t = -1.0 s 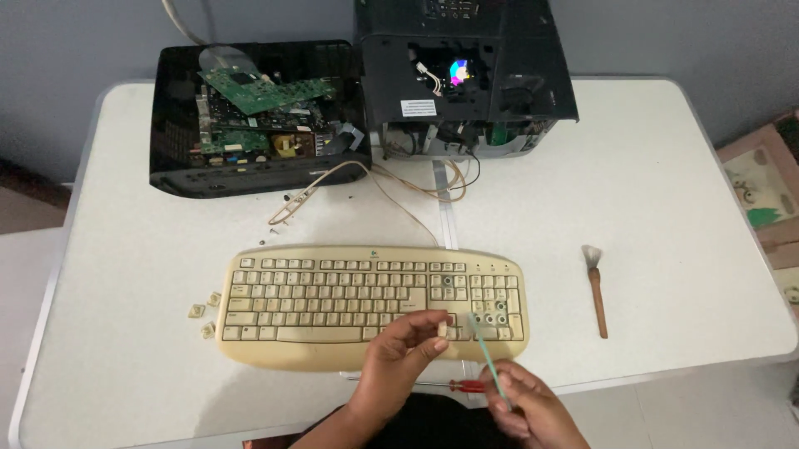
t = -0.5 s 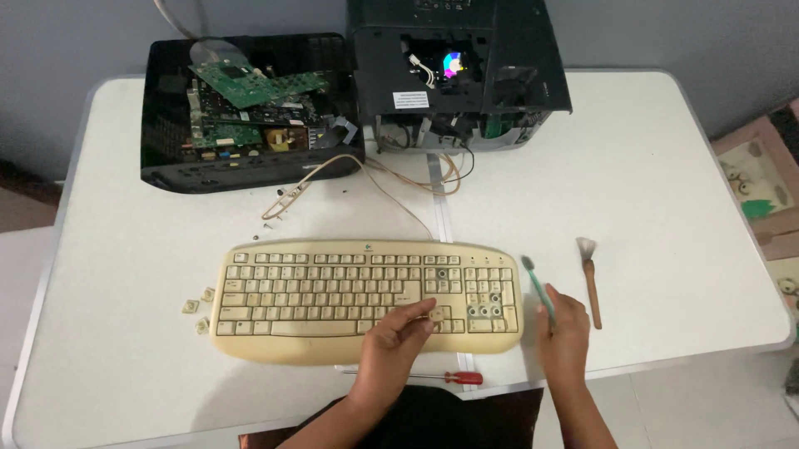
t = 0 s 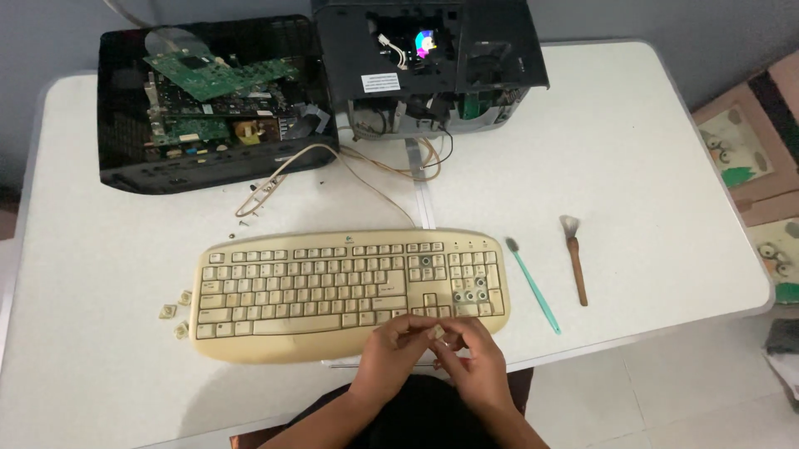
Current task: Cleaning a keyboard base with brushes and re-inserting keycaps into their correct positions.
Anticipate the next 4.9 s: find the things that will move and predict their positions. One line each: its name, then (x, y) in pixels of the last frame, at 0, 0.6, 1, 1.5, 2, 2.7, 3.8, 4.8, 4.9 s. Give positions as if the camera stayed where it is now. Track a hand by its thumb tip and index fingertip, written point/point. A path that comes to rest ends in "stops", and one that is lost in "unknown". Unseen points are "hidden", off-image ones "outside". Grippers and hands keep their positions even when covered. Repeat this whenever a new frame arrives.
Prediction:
beige keycap: (436, 333) (478, 311) (491, 287) (493, 300) (496, 302) (494, 302) (493, 301) (509, 300) (509, 299)
left hand: (431, 331)/(435, 323) (449, 339)/(450, 328) (438, 337)/(443, 329) (162, 324)/(159, 309) (153, 310)/(160, 302) (188, 312)/(188, 294) (179, 296)/(182, 294) (180, 318)/(188, 309) (174, 311)/(185, 305)
right hand: (433, 342)/(437, 323) (478, 322)/(479, 303) (490, 296)/(493, 281) (493, 308)/(496, 294) (497, 310)/(498, 296) (495, 310)/(497, 295) (494, 310)/(496, 294) (510, 307)/(511, 292) (509, 307)/(510, 292)

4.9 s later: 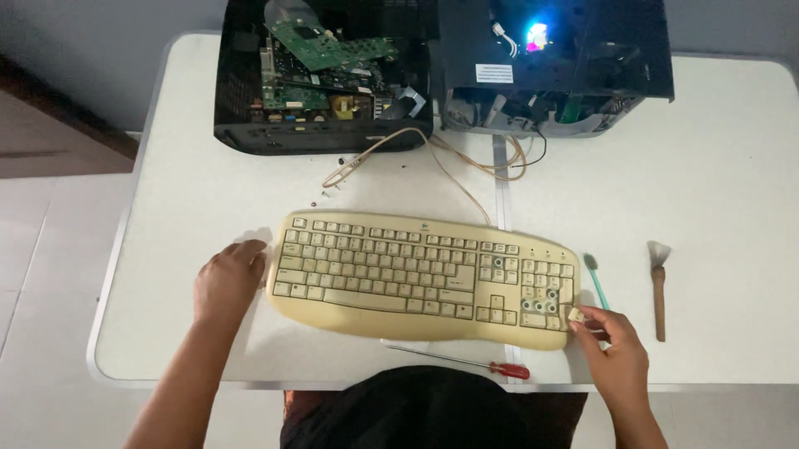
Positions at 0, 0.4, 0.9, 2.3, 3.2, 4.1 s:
beige keycap: (576, 316) (563, 311) (546, 309) (489, 324) (560, 293) (549, 293)
beige keycap: hidden (349, 260) (392, 273) hidden (447, 306) (447, 306)
left hand: (254, 262)/(263, 259) (342, 265)/(349, 252) (391, 272)/(394, 268) (476, 326)/(480, 314) (528, 311)/(536, 295) (536, 312)/(545, 289)
right hand: (576, 324)/(578, 309) (563, 322)/(566, 306) (546, 323)/(547, 306) (489, 337)/(492, 316) (562, 303)/(565, 289) (558, 299)/(554, 286)

